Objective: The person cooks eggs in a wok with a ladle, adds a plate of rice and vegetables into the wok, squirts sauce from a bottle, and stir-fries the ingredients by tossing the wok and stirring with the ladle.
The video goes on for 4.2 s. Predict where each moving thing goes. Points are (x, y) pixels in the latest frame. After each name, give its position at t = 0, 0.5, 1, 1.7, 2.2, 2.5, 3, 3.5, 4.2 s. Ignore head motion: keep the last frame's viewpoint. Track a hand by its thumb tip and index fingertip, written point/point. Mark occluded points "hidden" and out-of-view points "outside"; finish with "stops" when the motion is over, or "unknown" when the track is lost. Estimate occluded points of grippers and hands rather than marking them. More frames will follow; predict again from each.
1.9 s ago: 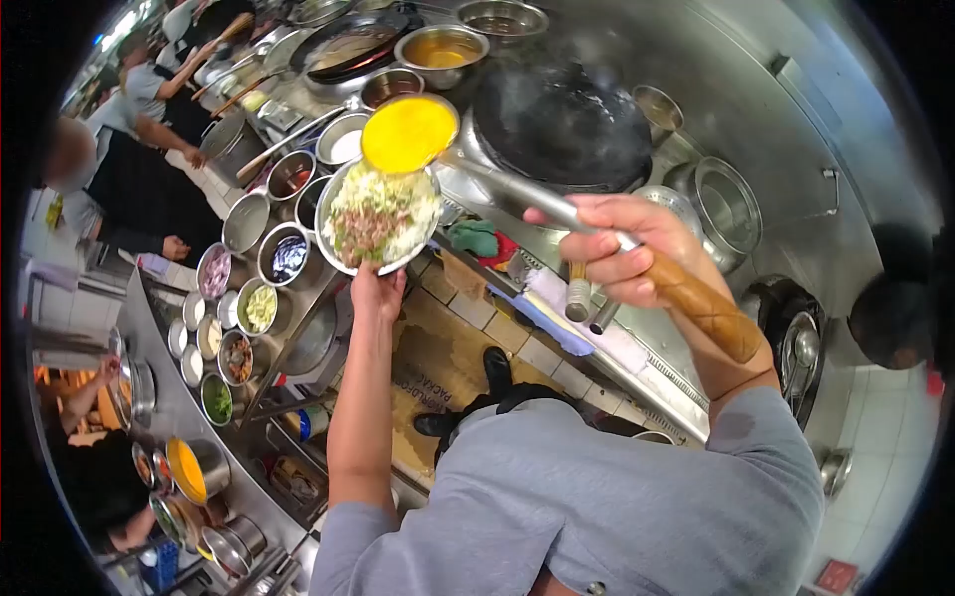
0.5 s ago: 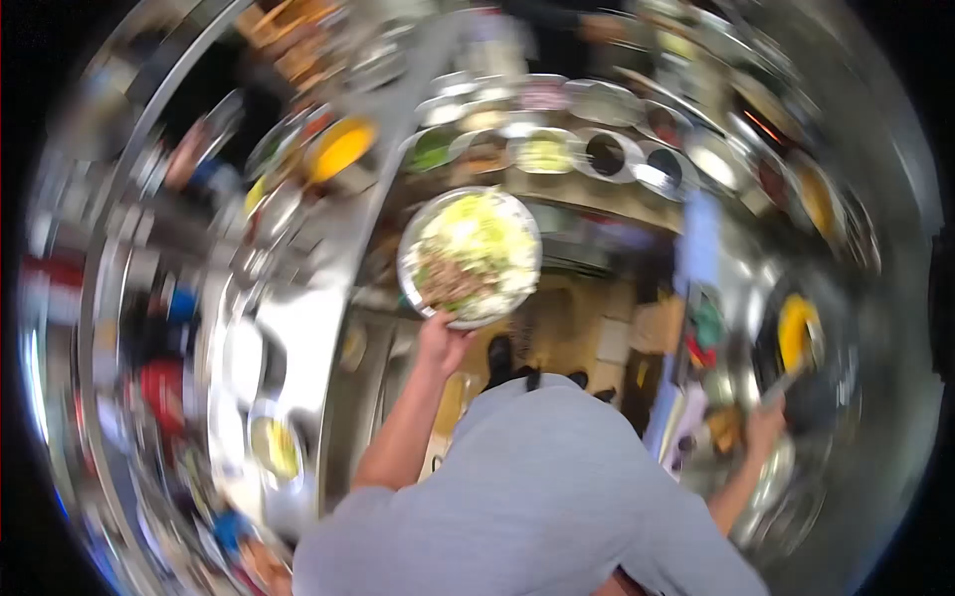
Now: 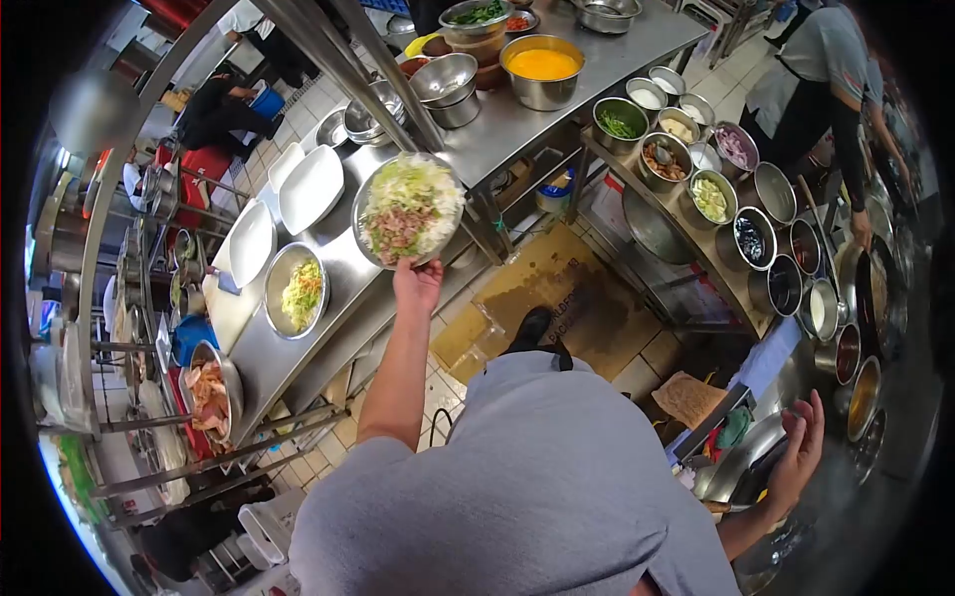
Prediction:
long metal ladle with wooden handle: (754, 509) (766, 496) (762, 514) (773, 511) (789, 505) (770, 513) (763, 524) (759, 521) (775, 520)
steel bowl for rice, meat and vegetables: (407, 210) (378, 204) hidden hidden hidden hidden hidden hidden hidden
orange cloth: (688, 398) (688, 398) (688, 398) (688, 398) (688, 398) (688, 398) (688, 398) (688, 398) (666, 374)
left hand: (412, 256)/(421, 250) (381, 241)/(396, 228) (651, 276)/(651, 277) (634, 287)/(630, 288) (659, 280)/(654, 281) (674, 290)/(670, 292) (678, 291)/(674, 291) (668, 306)/(672, 294) (650, 326)/(648, 322)
right hand: (806, 418)/(815, 393) (796, 467)/(807, 443) (713, 506)/(730, 520) (747, 520)/(746, 519) (768, 493)/(764, 501) (731, 518)/(731, 522) (722, 531)/(725, 534) (720, 527)/(725, 534) (740, 513)/(749, 523)

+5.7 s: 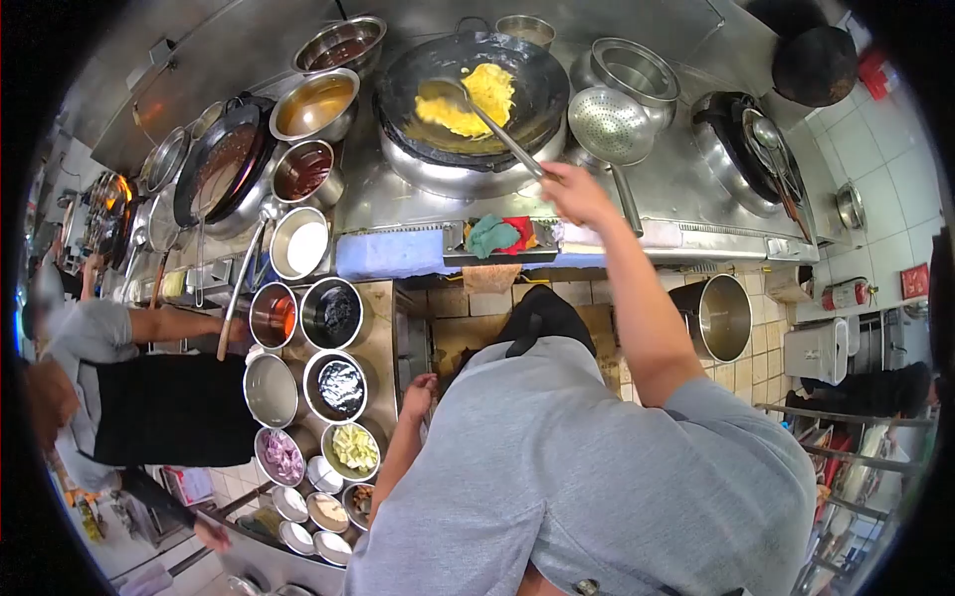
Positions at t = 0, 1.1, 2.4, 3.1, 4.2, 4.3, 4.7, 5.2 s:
long metal ladle with wooden handle: (504, 137) (549, 138) (527, 120) (587, 149) (515, 124) (514, 111) (513, 19) (580, 21)
black wok with loop handles: (473, 97) (473, 97) (468, 104) (470, 126) (471, 94) stops
left hand: (435, 377)/(434, 374) (427, 331)/(430, 333) (520, 171)/(509, 176) (530, 157)/(509, 165) (501, 155)/(494, 157) stops
right hand: (545, 185)/(540, 166) (602, 180)/(593, 166) (594, 168)/(580, 145) (713, 206)/(683, 171) (537, 180)/(542, 163) (559, 161)/(557, 141) (558, 60)/(549, 40) (629, 45)/(619, 31)

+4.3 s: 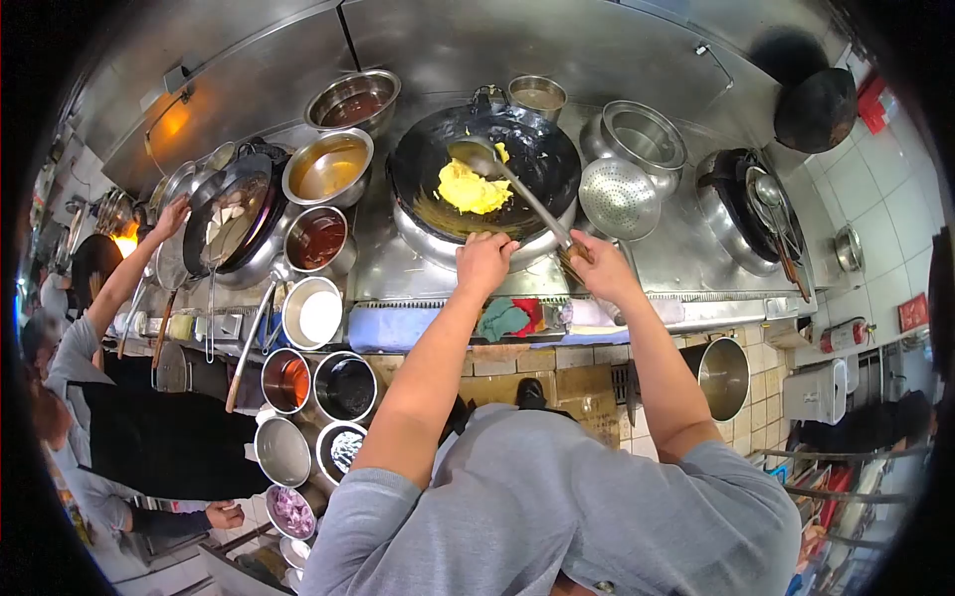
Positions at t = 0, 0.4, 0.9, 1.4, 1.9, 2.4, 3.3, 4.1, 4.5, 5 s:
long metal ladle with wooden handle: (530, 200) (532, 98) (597, 99) (545, 171) (538, 193) (597, 260) (601, 265) (575, 205) (512, 197) (507, 196)
black wok with loop handles: (485, 170) (484, 170) (485, 169) (488, 172) (487, 171) (486, 204) (487, 211) (486, 169) stops
left hand: (516, 245)/(508, 244) (514, 246)/(505, 245) (513, 246)/(503, 246) (510, 245)/(503, 247) (512, 245)/(505, 246) (539, 261)/(528, 257) (543, 269)/(527, 271) (510, 246)/(502, 247) (507, 247)/(504, 242) (546, 385)/(541, 370)
right hand: (572, 255)/(571, 231) (575, 145)/(566, 122) (645, 127)/(634, 110) (567, 217)/(568, 203) (576, 257)/(574, 231) (703, 335)/(685, 294) (710, 326)/(686, 293) (628, 263)/(626, 242) (552, 254)/(553, 234) (542, 252)/(542, 241)

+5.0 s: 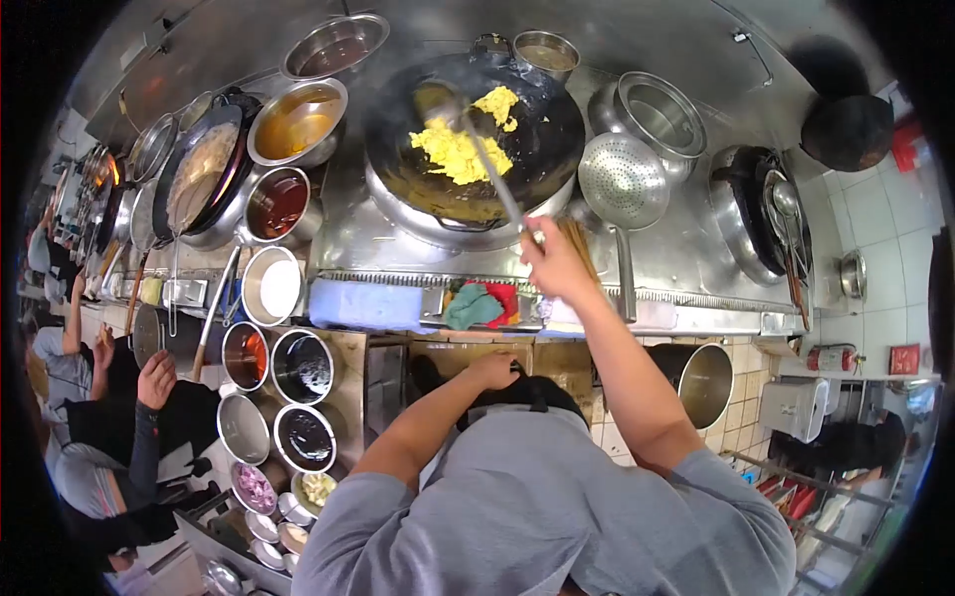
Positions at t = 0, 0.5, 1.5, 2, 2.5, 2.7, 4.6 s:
long metal ladle with wooden handle: (489, 170) (546, 194) (518, 213) (504, 222) (524, 197) (578, 185) (608, 96)
steel bowl for rice, meat and vegetables: hidden hidden outside (495, 593) (329, 287) (348, 152) outside
left hand: (517, 375)/(514, 357) (545, 355)/(527, 344) outside (536, 586)/(528, 583) (334, 360)/(320, 344) (310, 207)/(309, 195) outside
right hand: (523, 242)/(526, 226) (612, 275)/(606, 240) (354, 432)/(325, 428) (527, 273)/(510, 242) (558, 285)/(556, 270) (614, 291)/(608, 271) (700, 190)/(683, 164)

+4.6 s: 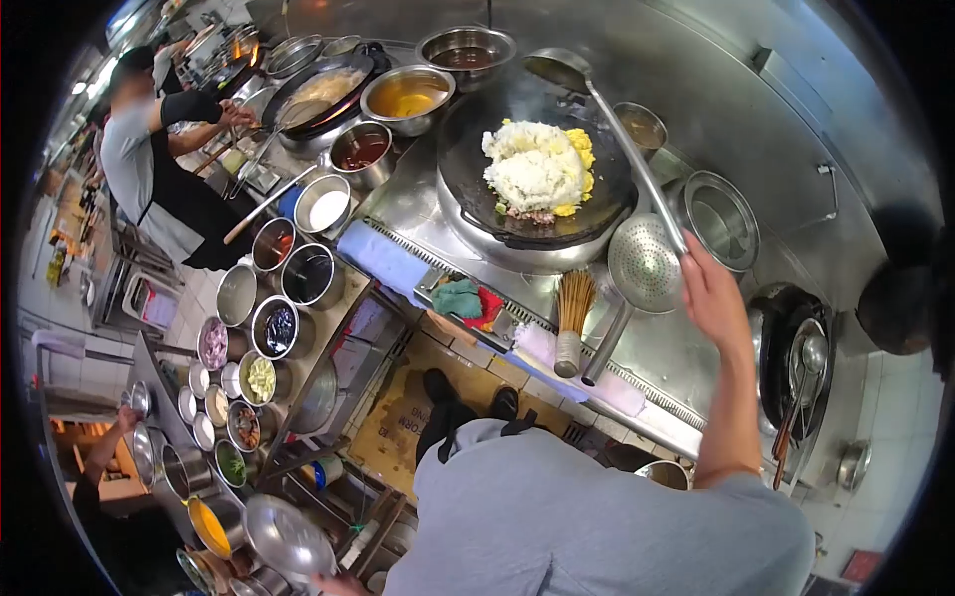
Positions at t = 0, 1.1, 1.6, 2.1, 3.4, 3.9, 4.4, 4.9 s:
long metal ladle with wooden handle: (630, 153) (560, 245) (520, 247) stops
bamboo wok brush: (571, 319) (571, 319) (570, 314) (677, 173) (666, 91) (605, 110) (586, 112) (694, 150)
left hand: (312, 569)/(307, 558) (451, 290)/(446, 272) (499, 235)/(498, 228) (494, 236)/(489, 233) stops
right hand: (682, 261)/(680, 236) (580, 318)/(586, 296) (541, 360)/(559, 334) (676, 213)/(693, 179) (672, 96)/(677, 88) (606, 127)/(612, 118) (582, 120)/(595, 113) (676, 162)/(696, 164)

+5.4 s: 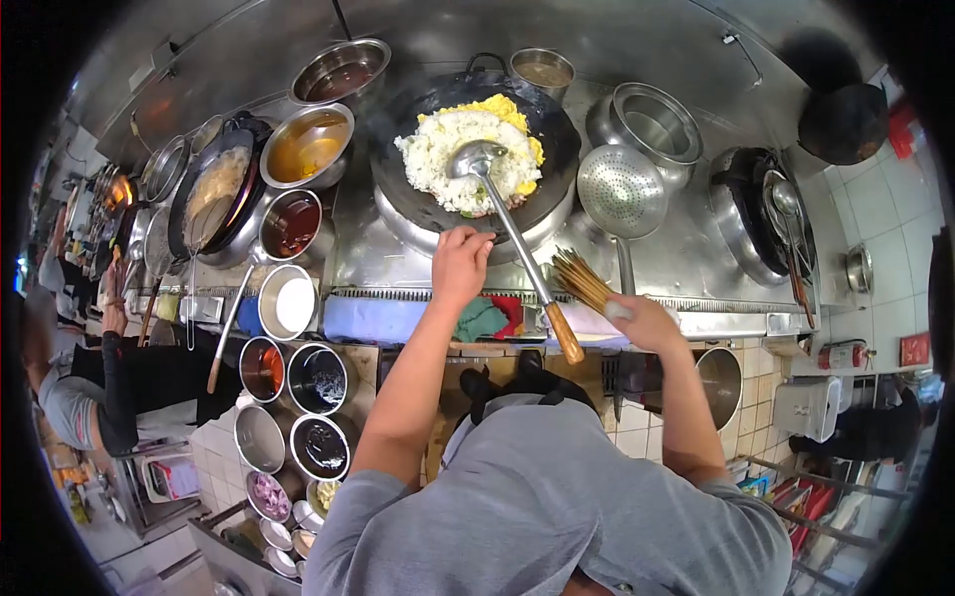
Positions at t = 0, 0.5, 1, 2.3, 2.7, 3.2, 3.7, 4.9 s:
long metal ladle with wooden handle: (518, 246) (519, 244) (550, 234) (522, 183) (569, 195) (611, 159) (640, 172) (590, 151)
squeeze sauce bottle with pink cap: hidden hidden hidden hidden hidden (352, 253) (372, 125) (357, 173)
left hand: (490, 245)/(491, 236) (490, 351)/(479, 344) (483, 486)/(480, 490) unknown
right hand: (613, 321)/(611, 296) (562, 321)/(556, 300) (613, 300)/(604, 277) (564, 269)/(563, 233) (597, 257)/(591, 234) (661, 264)/(663, 233) (689, 271)/(690, 242) (653, 233)/(647, 196)

